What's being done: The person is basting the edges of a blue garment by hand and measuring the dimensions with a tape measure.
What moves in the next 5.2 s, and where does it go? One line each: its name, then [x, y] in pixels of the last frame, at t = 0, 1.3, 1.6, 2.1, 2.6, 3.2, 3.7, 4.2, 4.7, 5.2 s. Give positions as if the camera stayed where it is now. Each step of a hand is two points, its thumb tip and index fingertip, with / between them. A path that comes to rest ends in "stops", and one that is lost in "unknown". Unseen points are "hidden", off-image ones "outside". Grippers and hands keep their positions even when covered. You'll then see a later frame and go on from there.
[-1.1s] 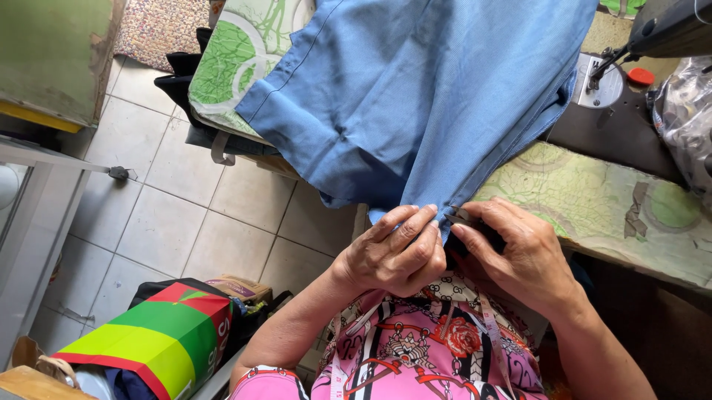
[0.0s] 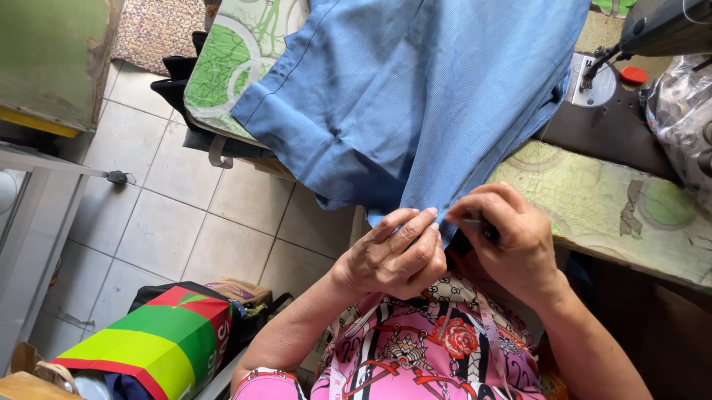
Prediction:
blue garment: [423, 94] [421, 97] [419, 92] [420, 90] [427, 85] [418, 38] outside outside [354, 26] [355, 45]
blue thread snips: [487, 229] [514, 236] [507, 233] [483, 224] [553, 192] [633, 155] stops
left hand: [439, 243]/[437, 243] [462, 197]/[470, 198] [465, 204]/[468, 205] [455, 212]/[457, 208] [458, 222]/[462, 220] outside outside outside [186, 105]/[177, 23] [277, 180]/[277, 170]
right hand: [449, 215]/[450, 208] [475, 218]/[480, 217] [472, 219]/[476, 215] [464, 227]/[478, 219] [480, 218]/[489, 205] [505, 164]/[516, 107] [562, 44]/[548, 29] [501, 54]/outside [476, 173]/[456, 162] [487, 149]/[468, 137]

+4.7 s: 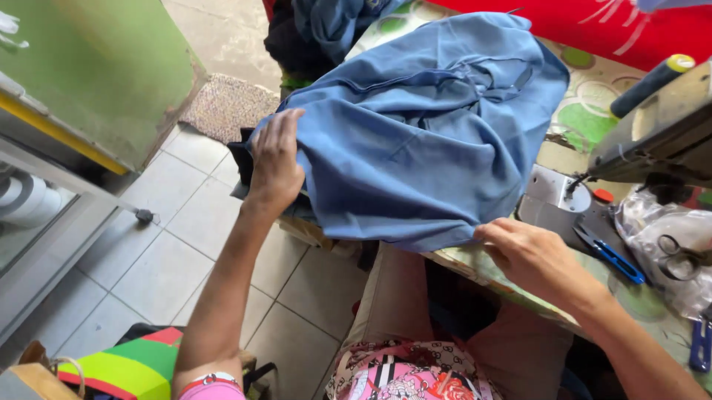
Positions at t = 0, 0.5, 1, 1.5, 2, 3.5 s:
blue garment: [417, 133] [411, 145] [415, 134] [417, 106] [420, 116] [400, 111]
left hand: [285, 161]/[303, 112] [336, 227]/[333, 220] [422, 184]/[404, 157] [415, 129]/[431, 129] [427, 110]/[425, 119] outside
right hand: [492, 248]/[476, 237] [500, 233]/[486, 221] [509, 130]/[506, 123] [511, 108]/[513, 103] [498, 128]/[494, 114] outside/[543, 5]

